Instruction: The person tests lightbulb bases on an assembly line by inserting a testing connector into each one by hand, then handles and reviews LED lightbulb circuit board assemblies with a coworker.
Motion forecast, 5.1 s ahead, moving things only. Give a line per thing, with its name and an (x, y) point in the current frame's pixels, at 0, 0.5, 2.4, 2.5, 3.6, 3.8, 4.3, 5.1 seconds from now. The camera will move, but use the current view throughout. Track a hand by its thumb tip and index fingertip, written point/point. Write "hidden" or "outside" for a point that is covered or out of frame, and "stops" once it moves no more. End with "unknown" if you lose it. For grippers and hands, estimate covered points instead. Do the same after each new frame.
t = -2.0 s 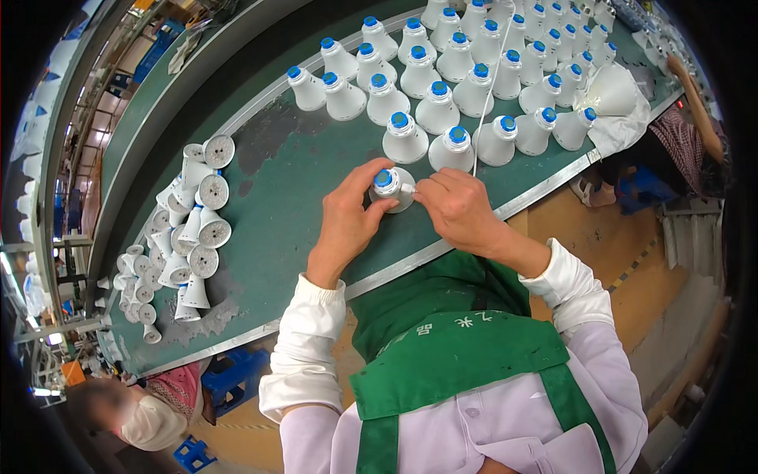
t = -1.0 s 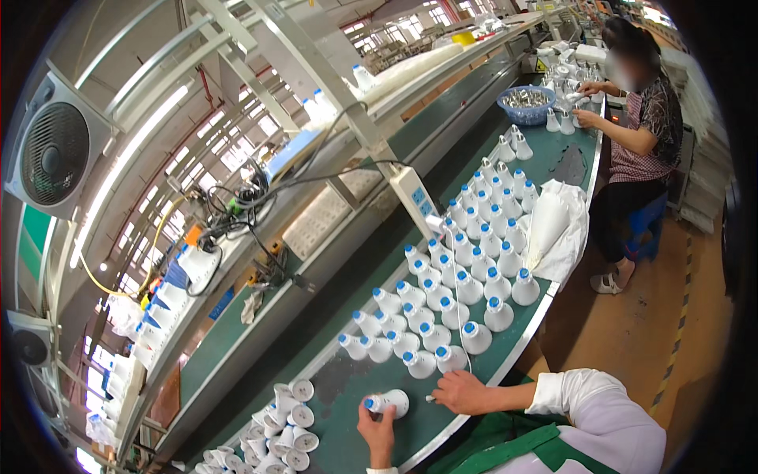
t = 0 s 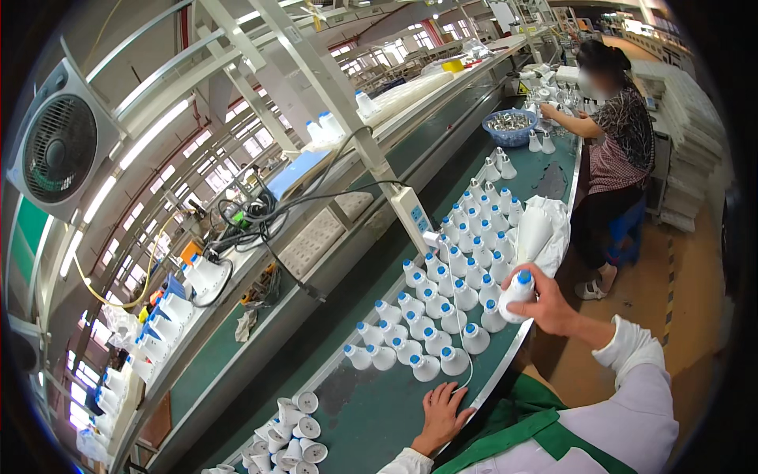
white bulb with blue cap: (518, 297) (461, 151) (361, 123) (360, 122) (313, 125) stops
white bulb with blue cap: hidden hidden (390, 85) (388, 85) (328, 121) (326, 122) (343, 76) (343, 76)
left hand: (474, 411)/(467, 390) (449, 439)/(440, 420) (364, 125)/(355, 124) (364, 130)/(357, 131) (380, 134)/(372, 127) stops
right hand: (509, 310)/(511, 280) (455, 162)/(455, 143) (357, 115)/(348, 113) (356, 114)/(348, 113) (312, 132)/(309, 131) (311, 130)/(307, 126) (312, 120)/(317, 126) (331, 125)/(328, 115)

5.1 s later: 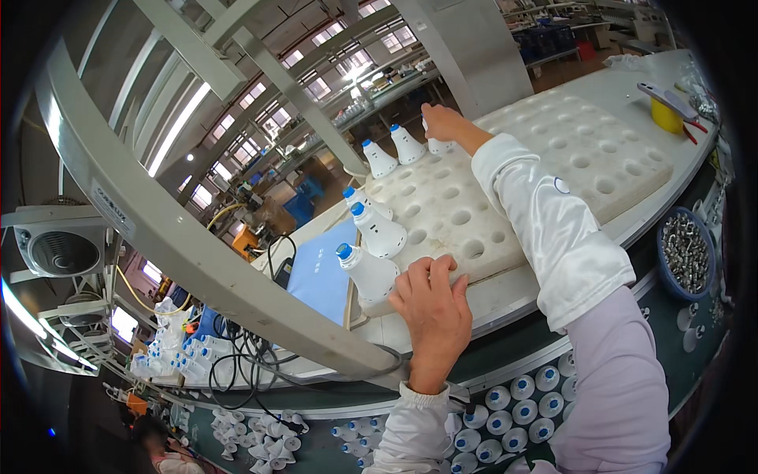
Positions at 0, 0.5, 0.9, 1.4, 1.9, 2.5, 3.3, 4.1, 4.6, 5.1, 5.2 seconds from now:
white bulb with blue cap: (378, 231) (376, 238) (388, 145) (393, 150) (400, 157) (400, 157) (400, 157) hidden hidden hidden hidden
white bulb with blue cap: (368, 203) (368, 203) (368, 203) (368, 203) (372, 182) (371, 181) (371, 181) hidden hidden hidden hidden
white bulb with blue cap: (368, 273) (368, 273) (368, 273) (368, 273) (368, 273) (364, 286) (371, 189) hidden hidden hidden hidden
left hand: (458, 283)/(451, 266) (459, 281)/(451, 265) (459, 284)/(449, 265) (460, 283)/(450, 267) (458, 288)/(449, 264) (459, 283)/(448, 267) (465, 281)/(450, 263) outside outside stops
right hand: (424, 137)/(423, 114) (336, 229)/(359, 197) (375, 143)/(380, 124) (342, 186)/(354, 161) (349, 176)/(360, 156) (351, 295)/(341, 262) (362, 206)/(357, 167) outside outside outside outside

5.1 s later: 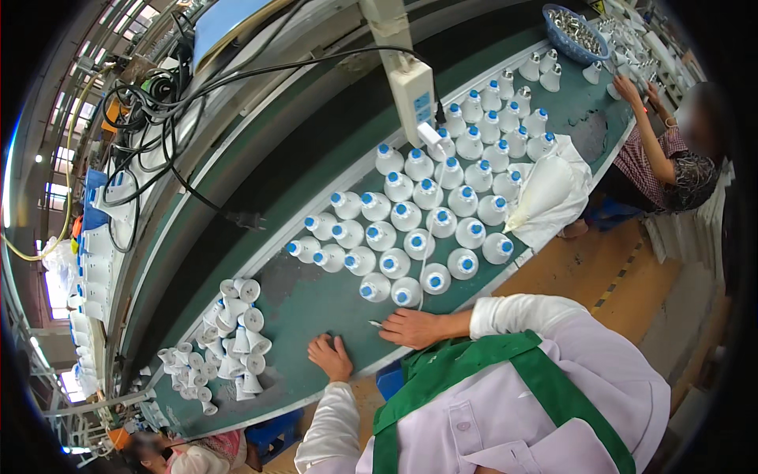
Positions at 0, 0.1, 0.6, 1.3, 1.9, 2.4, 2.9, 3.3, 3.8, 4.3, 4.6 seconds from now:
white test cable with connector: (375, 324) (375, 324) (379, 324) (419, 306) (370, 318) (361, 317) (360, 312) (359, 314) (357, 311) (364, 313) (369, 312)
white bulb with blue cap: hidden hidden hidden hidden (313, 310) (342, 314) (352, 315) (353, 315) (351, 314) (352, 314) (357, 310)
left hand: (338, 340)/(328, 338) (340, 344)/(329, 341) (347, 342)/(339, 334) (259, 264)/(244, 266) (317, 318)/(304, 291) (342, 322)/(331, 301) (354, 319)/(342, 304) stops
right hand: (401, 342)/(383, 334) (399, 346)/(383, 336) (406, 337)/(388, 324) (373, 318)/(379, 310) (376, 323)/(380, 316) (365, 321)/(373, 319) (365, 317)/(371, 317) (364, 319)/(371, 319) (361, 316)/(368, 315) (379, 321)/(377, 312) (379, 323)/(376, 313)

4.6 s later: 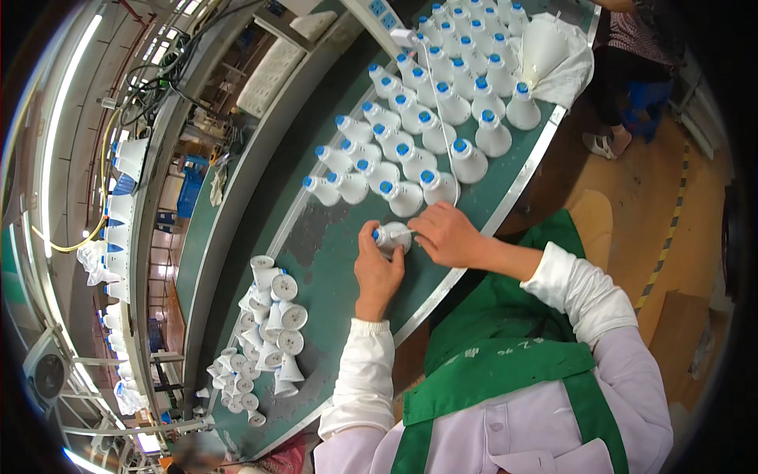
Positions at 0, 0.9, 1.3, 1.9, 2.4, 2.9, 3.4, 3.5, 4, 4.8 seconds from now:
white test cable with connector: (404, 231) (393, 232) (416, 234) (419, 245) (424, 242) (423, 242) (424, 242) (426, 241) (418, 241) (416, 239)
white bulb with blue cap: (392, 237) (387, 238) (387, 234) (387, 234) (387, 231) (386, 230) (364, 215) (366, 204) stops
left hand: (397, 250)/(373, 227) (389, 252)/(368, 222) (387, 249)/(360, 224) (377, 244)/(357, 231) (383, 240)/(364, 229) (383, 238)/(363, 227) (367, 221)/(345, 210) (367, 210)/(345, 198) (256, 252)/(244, 259) (285, 256)/(261, 240)
right hand: (420, 243)/(410, 227) (401, 235)/(408, 235) (429, 245)/(437, 244) (428, 256)/(438, 252) (433, 249)/(443, 247) (433, 247)/(443, 245) (436, 248)/(447, 246) (437, 248)/(448, 246) (424, 248)/(436, 245) (420, 246)/(432, 243)

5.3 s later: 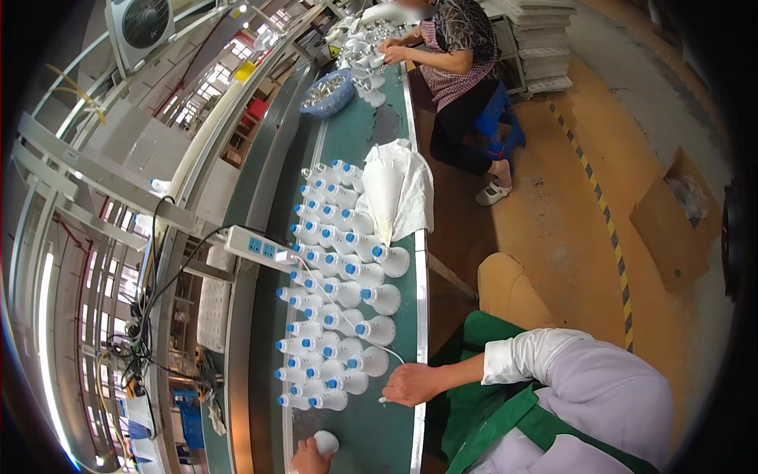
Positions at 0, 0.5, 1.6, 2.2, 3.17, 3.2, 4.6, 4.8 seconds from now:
white test cable with connector: (384, 399) (384, 395) (369, 408) (372, 409) (374, 408) (374, 408) hidden (389, 394)
white bulb with blue cap: (322, 444) (354, 426) (365, 415) (365, 414) stops
left hand: (332, 451)/(312, 441) (360, 435)/(337, 421) (375, 420)/(354, 408) (377, 423)/(356, 409) (382, 424)/(350, 410) (380, 423)/(345, 411) (371, 410)/(353, 410) (370, 410)/(352, 409)
right hand: (389, 402)/(399, 394) (393, 400)/(402, 392) (372, 407)/(380, 403) (375, 408)/(385, 406) stops

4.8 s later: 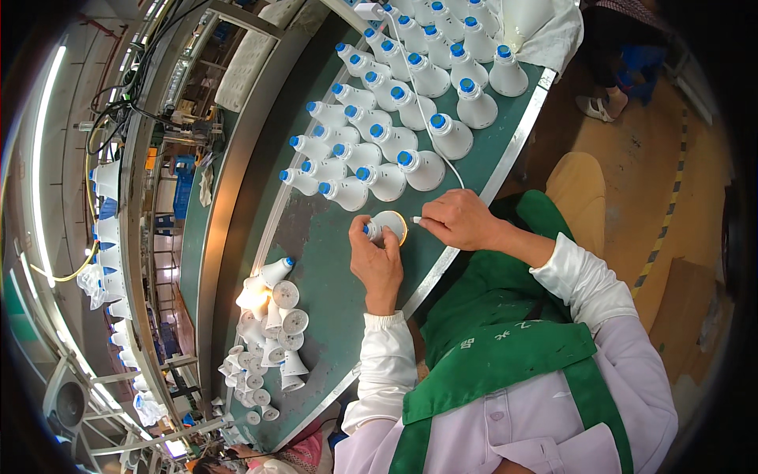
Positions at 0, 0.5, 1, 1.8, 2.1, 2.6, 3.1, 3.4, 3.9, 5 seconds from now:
white test cable with connector: (417, 220) (417, 220) (416, 220) (420, 220) (421, 220) (420, 219) (425, 218) (425, 218) (419, 219) (396, 218)
white bulb with blue cap: (386, 229) (385, 229) (385, 229) (367, 245) (368, 249) (310, 205) stops
white bulb with blue cap: (252, 294) (252, 294) (252, 294) (252, 294) (252, 294) (252, 294) (246, 298) (238, 269) (345, 237) (385, 224)
left hand: (385, 229)/(365, 218) (385, 229)/(365, 217) (389, 233)/(366, 218) (364, 252)/(343, 231) (364, 252)/(343, 235) (315, 206)/(287, 196) (267, 281)/(264, 267) (249, 263)/(236, 255) (351, 243)/(327, 220) (390, 232)/(370, 208)
right hand: (423, 224)/(436, 222) (424, 223)/(437, 221) (424, 224)/(436, 222) (428, 224)/(440, 222) (429, 223)/(439, 223) (429, 223)/(442, 222) (434, 219)/(443, 219) (437, 218)/(447, 219) (427, 223)/(439, 221) (402, 219)/(410, 219)

